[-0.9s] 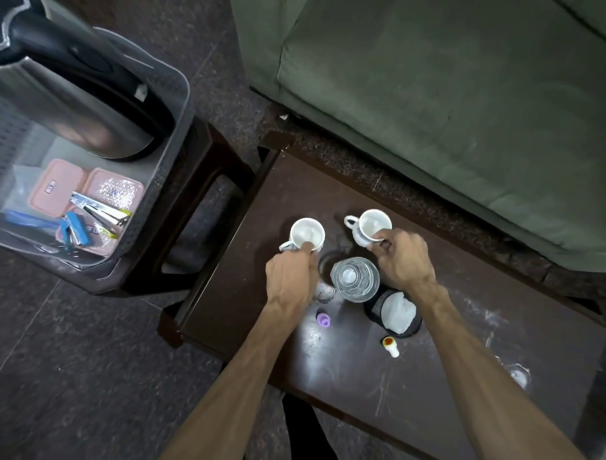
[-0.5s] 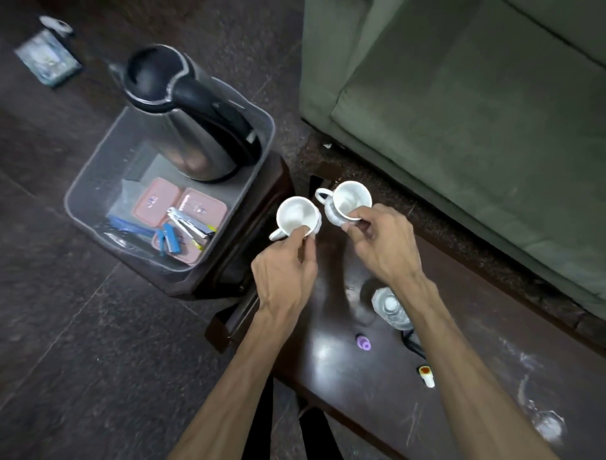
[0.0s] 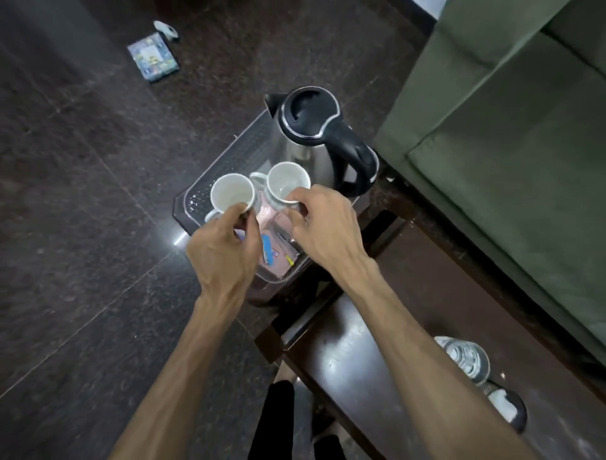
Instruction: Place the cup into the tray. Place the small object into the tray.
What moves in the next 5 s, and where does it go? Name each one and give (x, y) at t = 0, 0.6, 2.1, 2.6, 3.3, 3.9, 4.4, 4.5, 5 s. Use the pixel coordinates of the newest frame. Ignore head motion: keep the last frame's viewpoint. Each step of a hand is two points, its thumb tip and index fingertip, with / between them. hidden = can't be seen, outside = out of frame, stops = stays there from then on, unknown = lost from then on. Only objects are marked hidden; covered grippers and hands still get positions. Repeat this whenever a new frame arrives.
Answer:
white ceramic cup: (233, 195) (210, 192) (215, 196) stops
white ceramic cup: (286, 184) (236, 168) (245, 176) stops
small purple object: hidden hidden hidden hidden (368, 337) (254, 236) (252, 228) (250, 221) (216, 223)
small white, yellow and orange object: (485, 441) (485, 441) (485, 441) (476, 439) (404, 361) (278, 248) (278, 256) stops
left hand: (248, 212)/(247, 207) (220, 204)/(219, 204) (404, 375)/(407, 368) (420, 404)/(423, 386) (387, 357)/(383, 353) (260, 244)/(247, 242) (258, 235)/(250, 230) (257, 240)/(250, 235) (351, 311)/(353, 307)
right hand: (288, 209)/(289, 198) (251, 188)/(251, 182) (427, 362)/(422, 354) (464, 441)/(471, 423) (399, 363)/(401, 357) (271, 245)/(279, 243) (276, 257)/(279, 249) (281, 262)/(283, 256) (368, 324)/(362, 318)

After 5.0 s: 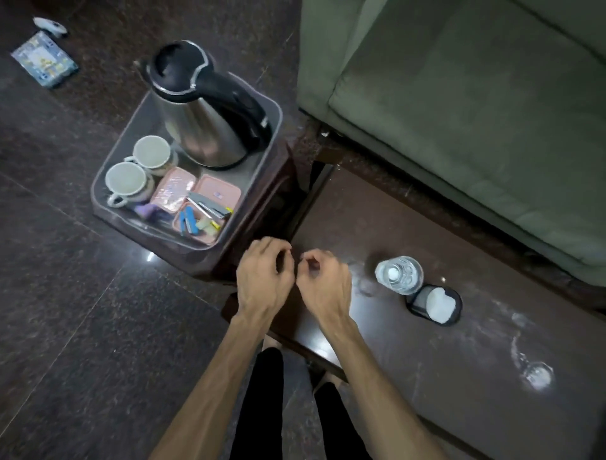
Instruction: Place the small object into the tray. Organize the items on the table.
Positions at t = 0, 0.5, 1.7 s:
clear drinking glass: (399, 275) (399, 275) (370, 297)
black mesh holder with white tissue: (436, 304) (436, 304) (406, 319)
left hand: (285, 255)/(286, 251) (395, 320)/(388, 282) (375, 320)/(372, 278)
right hand: (303, 263)/(298, 260) (424, 334)/(444, 330) (395, 337)/(426, 307)

